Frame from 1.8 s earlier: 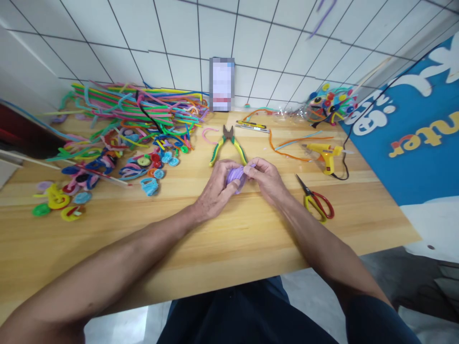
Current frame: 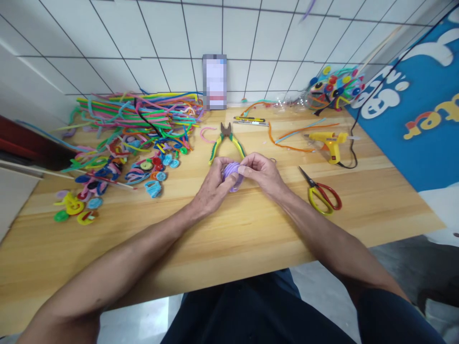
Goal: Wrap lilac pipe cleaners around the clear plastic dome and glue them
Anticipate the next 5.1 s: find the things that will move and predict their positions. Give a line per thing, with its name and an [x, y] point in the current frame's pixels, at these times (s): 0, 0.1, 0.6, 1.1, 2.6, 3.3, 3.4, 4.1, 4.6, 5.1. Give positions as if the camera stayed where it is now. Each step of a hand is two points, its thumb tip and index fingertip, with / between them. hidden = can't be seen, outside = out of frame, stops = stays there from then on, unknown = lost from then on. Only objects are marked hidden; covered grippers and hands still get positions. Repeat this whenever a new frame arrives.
left hand: [237, 173]/[232, 165] [235, 173]/[230, 164] [234, 174]/[231, 164] [233, 174]/[231, 163] [230, 172]/[224, 163] [229, 175]/[223, 167] [229, 176]/[223, 167] [230, 173]/[220, 166] [229, 172]/[224, 160] [230, 172]/[227, 163]
right hand: [235, 168]/[242, 168] [237, 165]/[242, 167] [235, 167]/[241, 170] [235, 167]/[240, 169] [236, 175]/[231, 171] [236, 180]/[225, 168] [236, 181]/[225, 166] [234, 179]/[227, 174] [236, 178]/[228, 172] [236, 177]/[229, 170]

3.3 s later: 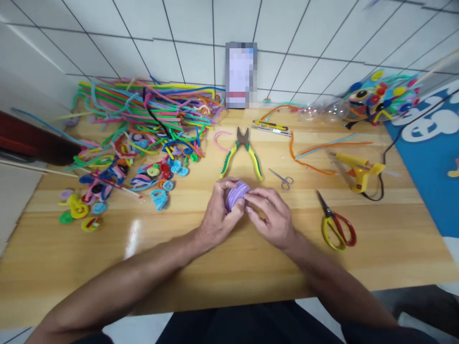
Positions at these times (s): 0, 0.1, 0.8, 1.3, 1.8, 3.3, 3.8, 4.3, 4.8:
clear plastic dome wrapped in lilac pipe cleaners: [237, 196] [237, 194] [236, 195] [237, 193] [237, 193] [244, 202] [281, 233] [277, 229] [275, 221]
left hand: [242, 199]/[236, 187] [242, 200]/[236, 188] [242, 196]/[233, 184] [241, 193]/[237, 176] [243, 194]/[240, 180] [237, 189]/[248, 187] [273, 213]/[291, 213] [273, 208]/[293, 211] [266, 200]/[287, 209]
right hand: [249, 204]/[240, 195] [248, 205]/[240, 193] [246, 202]/[240, 198] [248, 201]/[241, 196] [249, 201]/[243, 194] [349, 177]/[359, 177] [276, 252]/[293, 250] [269, 243]/[278, 242] [280, 250]/[369, 250]

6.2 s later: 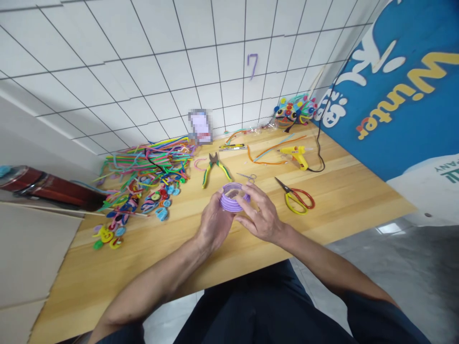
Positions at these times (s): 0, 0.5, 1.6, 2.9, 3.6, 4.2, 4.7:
left hand: [223, 187]/[237, 186] [225, 190]/[234, 189] [224, 183]/[238, 184] [222, 186]/[236, 186] [222, 180]/[233, 181] [231, 209]/[226, 192] [231, 210]/[228, 193]
right hand: [235, 215]/[232, 200] [236, 214]/[232, 199] [238, 212]/[245, 195] [237, 211]/[237, 199] [242, 214]/[255, 186] [233, 215]/[229, 191] [233, 217]/[228, 192]

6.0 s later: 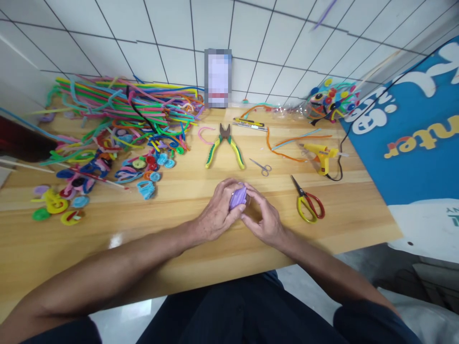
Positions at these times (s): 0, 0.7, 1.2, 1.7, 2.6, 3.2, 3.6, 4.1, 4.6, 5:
left hand: [242, 207]/[245, 187] [233, 192]/[231, 178] [227, 177]/[239, 183] [228, 180]/[240, 185] [233, 185]/[243, 188] [231, 186]/[238, 188] [231, 186]/[240, 187] [231, 186]/[238, 188] [237, 197]/[236, 182] [245, 204]/[242, 187]
right hand: [241, 214]/[245, 189] [238, 210]/[246, 179] [240, 214]/[257, 182] [240, 211]/[251, 186] [238, 212]/[243, 201] [237, 219]/[266, 192] [240, 214]/[264, 196] [238, 215]/[260, 204] [242, 212]/[253, 182] [237, 216]/[245, 191]

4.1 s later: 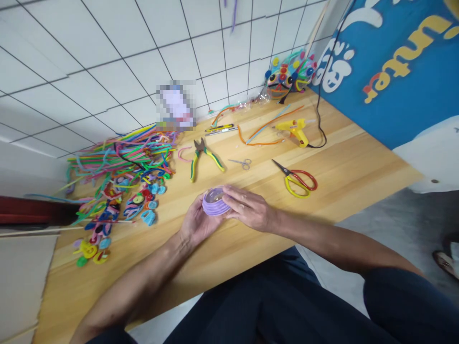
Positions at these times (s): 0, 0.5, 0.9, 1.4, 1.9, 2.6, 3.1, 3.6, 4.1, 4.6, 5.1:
clear plastic dome wrapped in lilac pipe cleaners: [217, 202] [217, 196] [216, 199] [217, 198] [217, 198] [217, 199] [216, 199] [218, 199] [212, 194] [210, 191] [207, 188]
yellow hot glue gun: [294, 128] [294, 128] [294, 128] [294, 128] [294, 128] [294, 128] [294, 128] [294, 128] [294, 128] [294, 125] [246, 155]
left hand: [212, 191]/[218, 191] [219, 198]/[215, 186] [225, 202]/[219, 188] [225, 204]/[221, 189] [226, 206]/[221, 189] [228, 208]/[219, 187] [224, 204]/[221, 188] [224, 205]/[222, 189] [217, 198]/[213, 185] [214, 195]/[211, 182] [212, 193]/[207, 178]
right hand: [226, 214]/[224, 199] [229, 211]/[224, 182] [227, 215]/[219, 192] [228, 215]/[219, 201] [227, 215]/[217, 198] [229, 216]/[218, 198] [227, 219]/[218, 199] [226, 218]/[219, 202] [289, 154]/[293, 160] [294, 133]/[298, 133] [237, 169]/[248, 167]

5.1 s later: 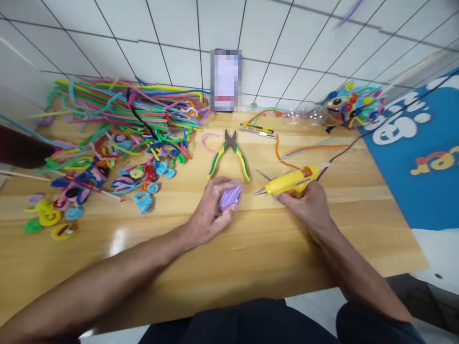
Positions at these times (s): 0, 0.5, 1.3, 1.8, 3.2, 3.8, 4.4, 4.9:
yellow hot glue gun: [293, 182] [275, 186] [273, 190] [274, 190] [275, 190] [295, 179] [352, 160] [361, 167]
right hand: [270, 189]/[281, 191] [268, 195]/[272, 192] [271, 197]/[272, 198] [273, 197]/[273, 197] [273, 197]/[273, 196] [278, 184]/[279, 185] [341, 166]/[348, 166] [323, 181]/[323, 178]

